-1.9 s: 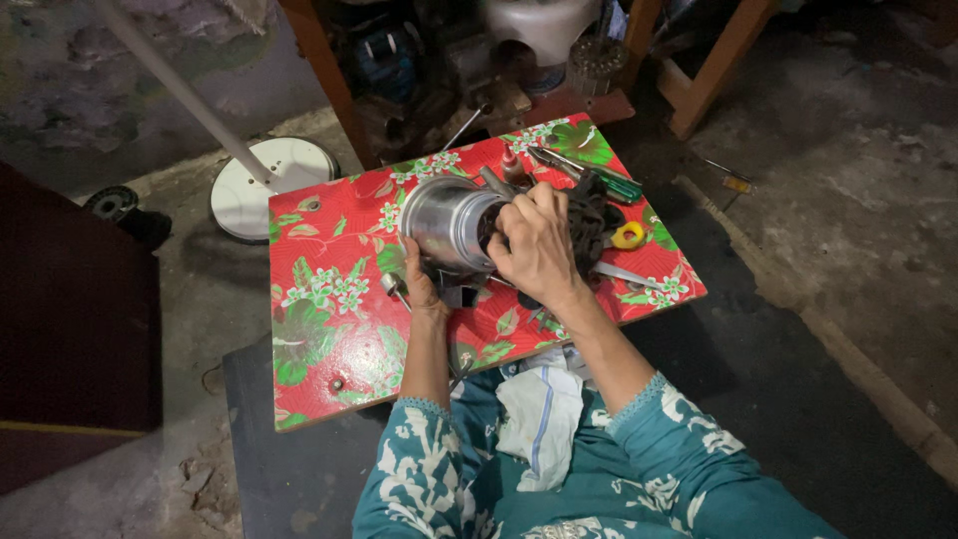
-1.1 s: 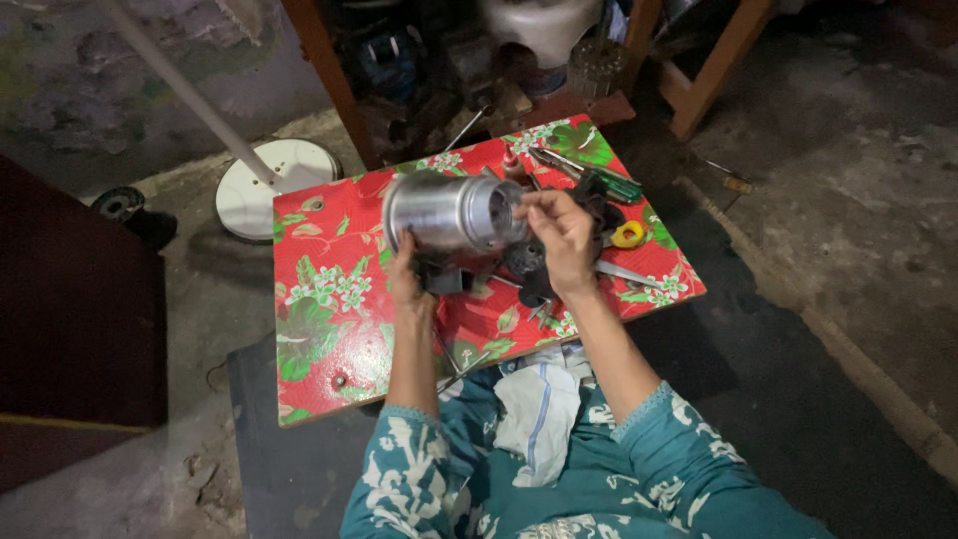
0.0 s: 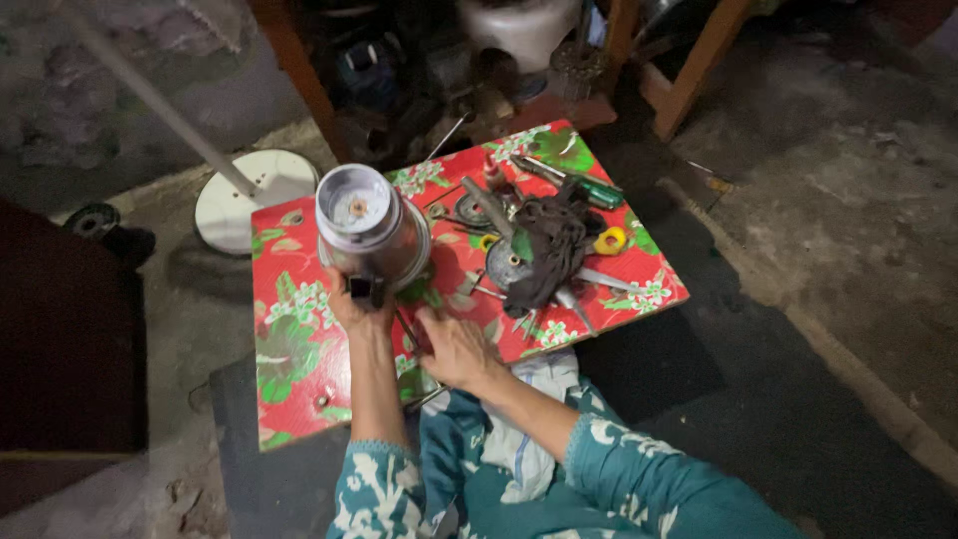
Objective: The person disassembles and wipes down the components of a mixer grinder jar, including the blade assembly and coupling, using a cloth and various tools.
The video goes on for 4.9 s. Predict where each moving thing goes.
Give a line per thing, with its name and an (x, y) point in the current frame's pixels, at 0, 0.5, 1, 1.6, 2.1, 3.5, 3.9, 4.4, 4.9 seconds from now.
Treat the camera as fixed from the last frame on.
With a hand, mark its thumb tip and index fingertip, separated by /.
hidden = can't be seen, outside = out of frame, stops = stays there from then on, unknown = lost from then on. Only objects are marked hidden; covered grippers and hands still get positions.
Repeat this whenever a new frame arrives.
steel mixer grinder jar: (368, 232) (408, 239) (413, 248) stops
pliers with olive handles: (548, 172) (548, 172) (548, 172) (519, 178) (518, 182) (513, 166) (501, 176) (474, 237) (474, 322)
left hand: (325, 266)/(347, 245) (358, 270)/(385, 250) (361, 271)/(381, 253) (352, 271)/(372, 259) (353, 272)/(373, 263) (348, 267)/(375, 251) stops
right hand: (419, 348)/(420, 318) (493, 256)/(506, 248) (494, 246)/(510, 239) (525, 202)/(546, 183) (527, 192)/(562, 174) (508, 183)/(529, 184) (528, 175)/(505, 178) (472, 264)/(481, 225) (495, 351)/(460, 283)

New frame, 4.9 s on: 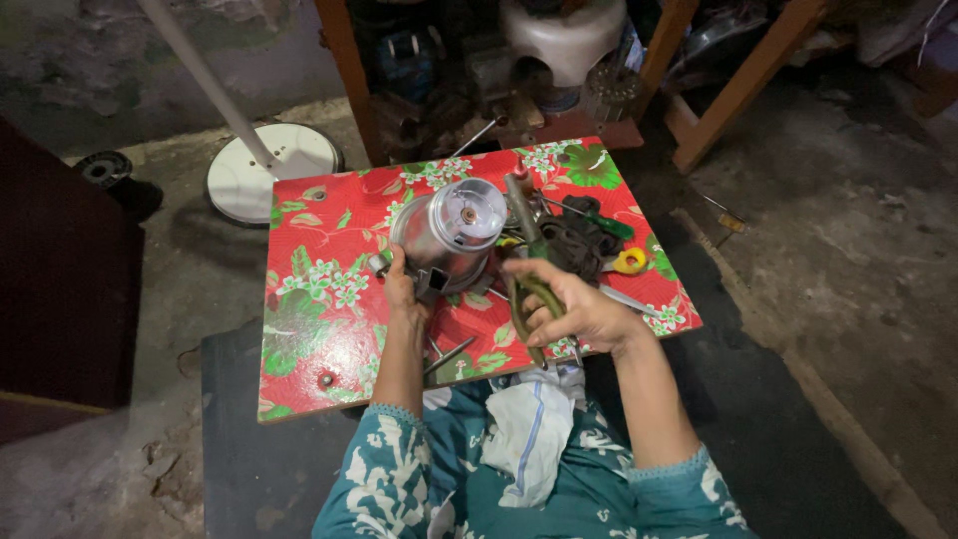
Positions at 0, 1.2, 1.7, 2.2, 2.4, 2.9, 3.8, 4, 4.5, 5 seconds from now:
steel mixer grinder jar: (448, 235) (444, 231) (447, 238) (448, 238) (449, 238) (446, 236) (471, 209) (480, 228) (479, 254) (482, 250)
pliers with olive handles: (534, 307) (619, 213) (545, 170) (540, 172) (539, 168) (596, 177) (559, 210) stops
metal blade assembly with shaft: hidden hidden hidden hidden hidden hidden hidden (488, 248) (472, 267) hidden
left hand: (392, 244)/(418, 234) (389, 242)/(414, 234) (393, 244)/(420, 239) (394, 244)/(418, 239) (394, 244)/(419, 239) (391, 243)/(417, 232) (476, 250)/(465, 247) (483, 300)/(476, 291) (473, 328)/(471, 312) (443, 224)/(413, 214)
right hand: (539, 342)/(510, 271) (646, 186)/(638, 182) (554, 136)/(548, 133) (536, 137)/(531, 134) (541, 134)/(538, 129) (625, 145)/(621, 142) (577, 194)/(570, 199) (575, 202)/(570, 206) (521, 232)/(535, 193) (484, 271)/(462, 233)

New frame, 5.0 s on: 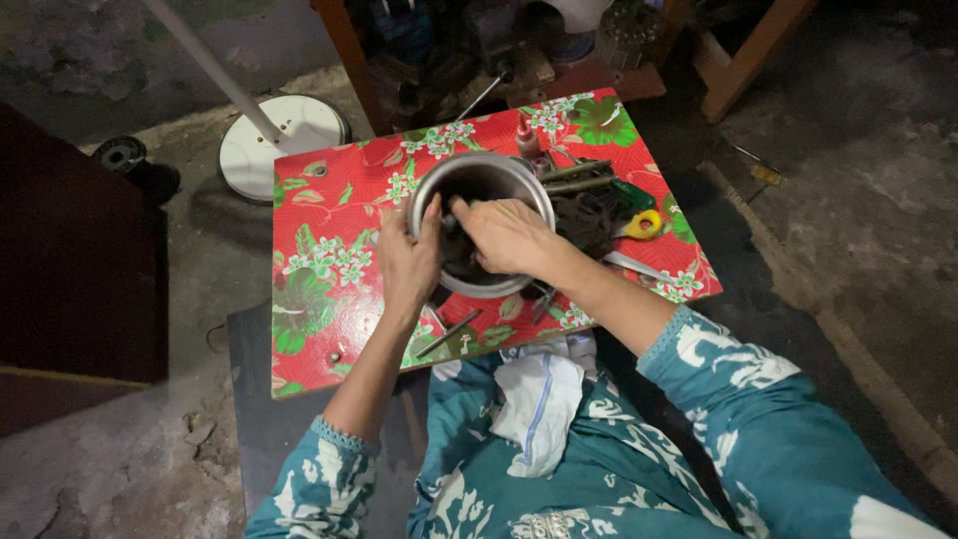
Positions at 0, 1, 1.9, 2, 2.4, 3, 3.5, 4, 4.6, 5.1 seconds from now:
steel mixer grinder jar: (481, 223) (487, 226) (484, 231) (483, 231) (451, 190) (405, 173) stops
metal blade assembly with shaft: hidden hidden hidden hidden (542, 178) (535, 213) (506, 231) (476, 247) (474, 253) (474, 256)
left hand: (436, 197)/(406, 188) (447, 176)/(463, 189) (452, 175)/(467, 181) (450, 177)/(465, 175) (406, 151)/(406, 165) (415, 190)/(385, 172) (478, 251)/(492, 225) (473, 243)/(471, 229) (477, 253)/(471, 231) (484, 264)/(475, 236)
right hand: (486, 245)/(461, 205) (468, 236)/(462, 230) (474, 242)/(466, 234) (471, 247)/(465, 227) (544, 203)/(555, 164) (525, 232)/(552, 195) (496, 245)/(520, 228) (479, 267)/(487, 239) (529, 220)/(556, 200) (523, 223)/(545, 198)

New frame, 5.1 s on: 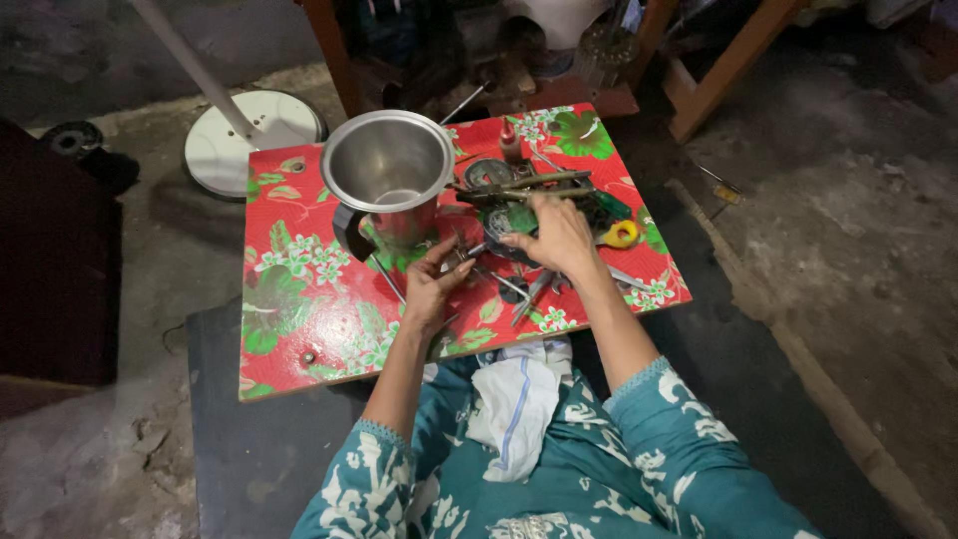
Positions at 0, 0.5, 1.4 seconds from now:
green-backed sandpaper piece: (519, 219) (514, 210) (507, 264)
right hand: (509, 226)/(530, 203) (534, 187)/(542, 193) (497, 267)/(501, 240)

